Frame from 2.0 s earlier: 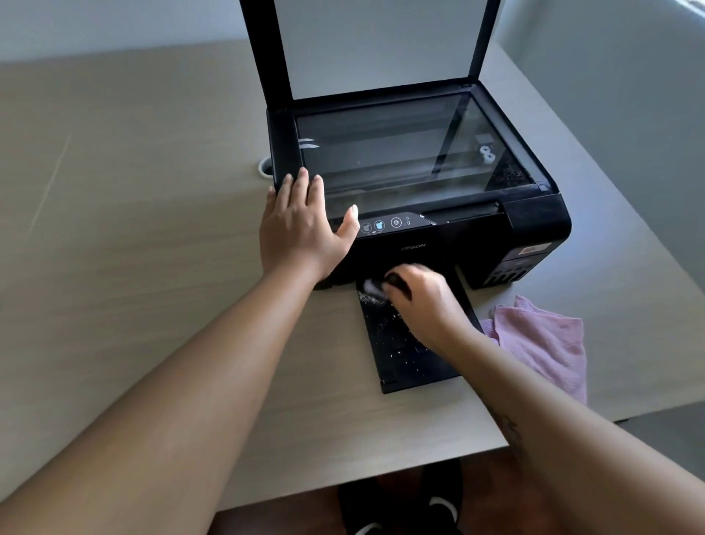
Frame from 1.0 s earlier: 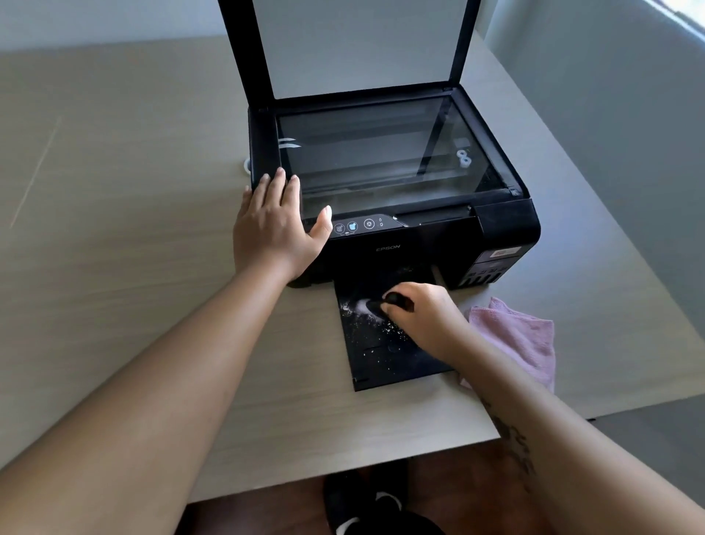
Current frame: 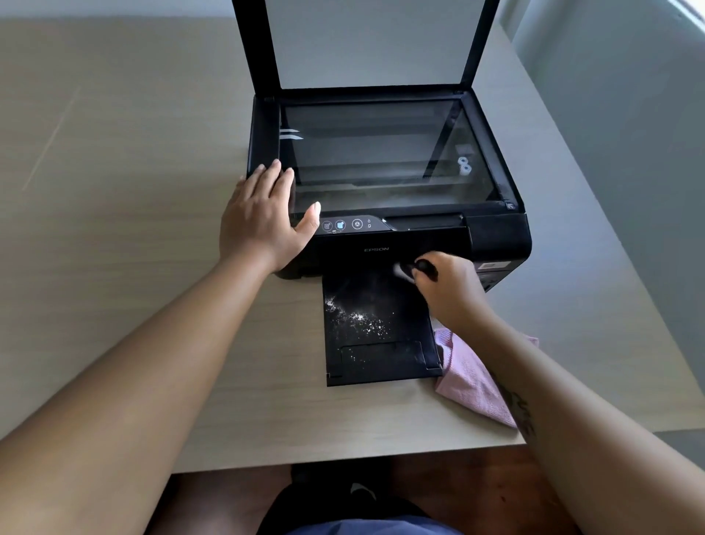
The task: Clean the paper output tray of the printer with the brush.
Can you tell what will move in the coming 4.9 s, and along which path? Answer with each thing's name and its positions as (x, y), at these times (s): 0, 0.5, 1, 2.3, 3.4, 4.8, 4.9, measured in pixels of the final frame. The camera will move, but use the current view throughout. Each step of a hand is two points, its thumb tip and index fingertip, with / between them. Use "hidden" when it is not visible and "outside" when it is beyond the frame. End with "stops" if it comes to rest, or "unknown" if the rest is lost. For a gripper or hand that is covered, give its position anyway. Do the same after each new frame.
small black brush with white bristles: (414, 269) (402, 312) (400, 327) (342, 305) (359, 302) (358, 360) (373, 335)
right hand: (413, 274)/(417, 278) (409, 309)/(415, 313) (395, 326)/(404, 327) (340, 310)/(341, 311) (368, 299)/(365, 291) (364, 364)/(364, 364) (370, 345)/(371, 349)

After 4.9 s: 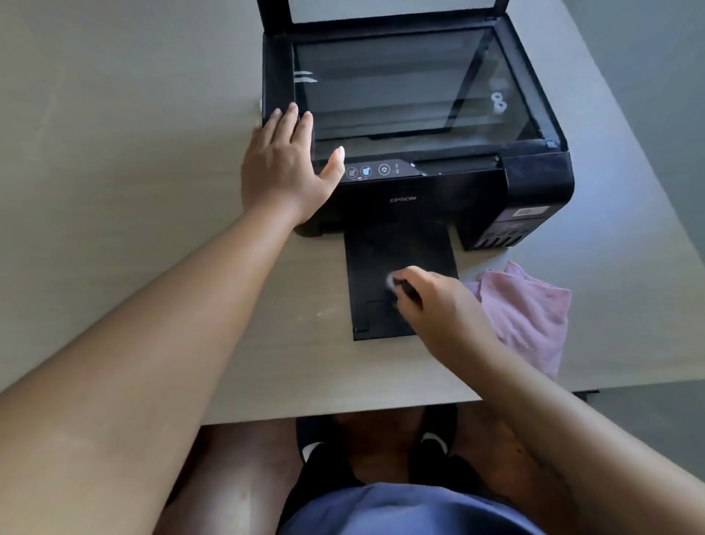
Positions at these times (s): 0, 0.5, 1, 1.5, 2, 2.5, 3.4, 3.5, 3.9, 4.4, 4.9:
small black brush with white bristles: (403, 287) (361, 270) (426, 230) (436, 234) (444, 229) (424, 302) (393, 300) (436, 286) (426, 259) (414, 230) (374, 239)
right hand: (400, 297)/(401, 301) (367, 269)/(360, 258) (426, 245)/(419, 227) (427, 234)/(424, 219) (437, 232)/(435, 220) (431, 296)/(437, 302) (402, 295)/(406, 297) (423, 286)/(425, 287) (422, 263)/(420, 256) (409, 241)/(409, 229) (379, 247)/(371, 230)

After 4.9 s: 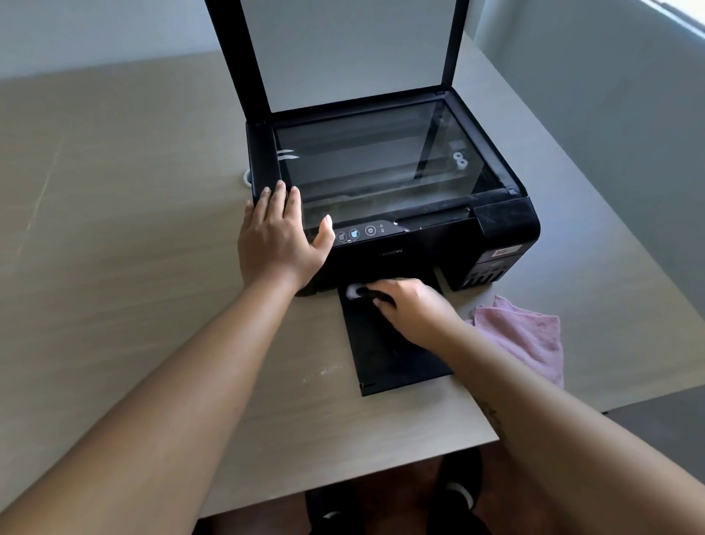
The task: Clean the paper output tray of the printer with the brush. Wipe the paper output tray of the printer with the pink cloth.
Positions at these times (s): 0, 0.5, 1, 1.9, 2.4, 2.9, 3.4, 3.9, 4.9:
small black brush with white bristles: (367, 292) (362, 308) (447, 300) (280, 306) (222, 262) stops
pink cloth: (522, 338) (522, 338) (522, 338) (522, 338) (522, 338) (522, 338) (487, 359) (416, 301) (368, 302)
left hand: (322, 219)/(289, 190) (322, 220)/(289, 192) (322, 220)/(289, 190) (205, 354)/(188, 337) (186, 373)/(170, 358) (305, 298)/(291, 272) (374, 235)/(358, 199) (337, 223)/(330, 190) (339, 223)/(333, 186)
right hand: (374, 300)/(363, 285) (377, 316)/(365, 300) (455, 309)/(451, 300) (290, 316)/(275, 300) (251, 308)/(244, 292) (470, 319)/(471, 311) (487, 357)/(484, 326) (415, 282)/(405, 271) (367, 297)/(367, 271)

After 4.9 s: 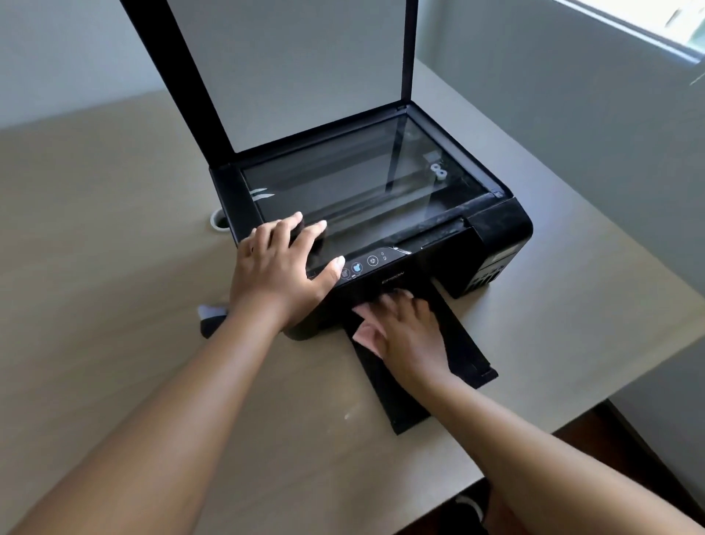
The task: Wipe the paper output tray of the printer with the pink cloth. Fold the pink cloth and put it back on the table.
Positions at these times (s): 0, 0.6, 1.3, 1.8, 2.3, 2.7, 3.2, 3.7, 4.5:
pink cloth: (373, 329) (370, 377) (441, 328) (408, 358) (377, 378) (355, 324) (395, 309) (416, 333) (169, 462)
left hand: (339, 259)/(321, 221) (338, 260)/(320, 222) (338, 261)/(318, 223) (339, 259)/(320, 222) (339, 258)/(321, 222) (336, 256)/(320, 221) (337, 261)/(318, 225) (342, 307)/(309, 271) (115, 488)/(82, 452)
right hand: (376, 326)/(369, 299) (375, 399)/(358, 367) (436, 337)/(436, 299) (417, 386)/(401, 357) (390, 408)/(373, 372) (379, 338)/(351, 320) (421, 321)/(393, 302) (463, 344)/(429, 314) (121, 435)/(117, 441)

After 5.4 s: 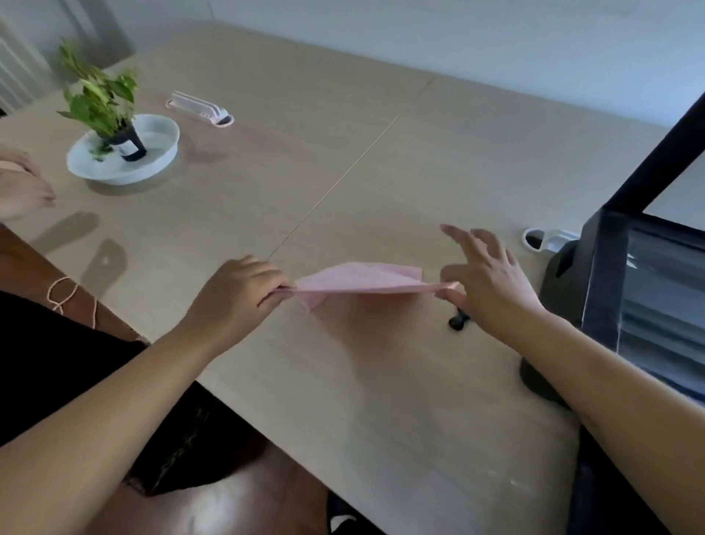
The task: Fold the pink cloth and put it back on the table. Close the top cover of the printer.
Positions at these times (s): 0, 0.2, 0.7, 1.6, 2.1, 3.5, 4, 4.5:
pink cloth: (363, 282) (373, 354) (377, 350) (347, 337) (347, 340) (376, 304) stops
printer top cover: (674, 171) (674, 171) (674, 171) (674, 171) (674, 171) (674, 171) (674, 171) outside
left hand: (289, 293)/(285, 293) (288, 397)/(289, 400) (323, 343)/(315, 317) (343, 350)/(342, 304) (333, 380)/(334, 330) outside outside outside
right hand: (439, 292)/(444, 293) (447, 374)/(460, 369) (435, 354)/(452, 364) (365, 355)/(384, 318) (366, 377)/(368, 337) outside outside outside

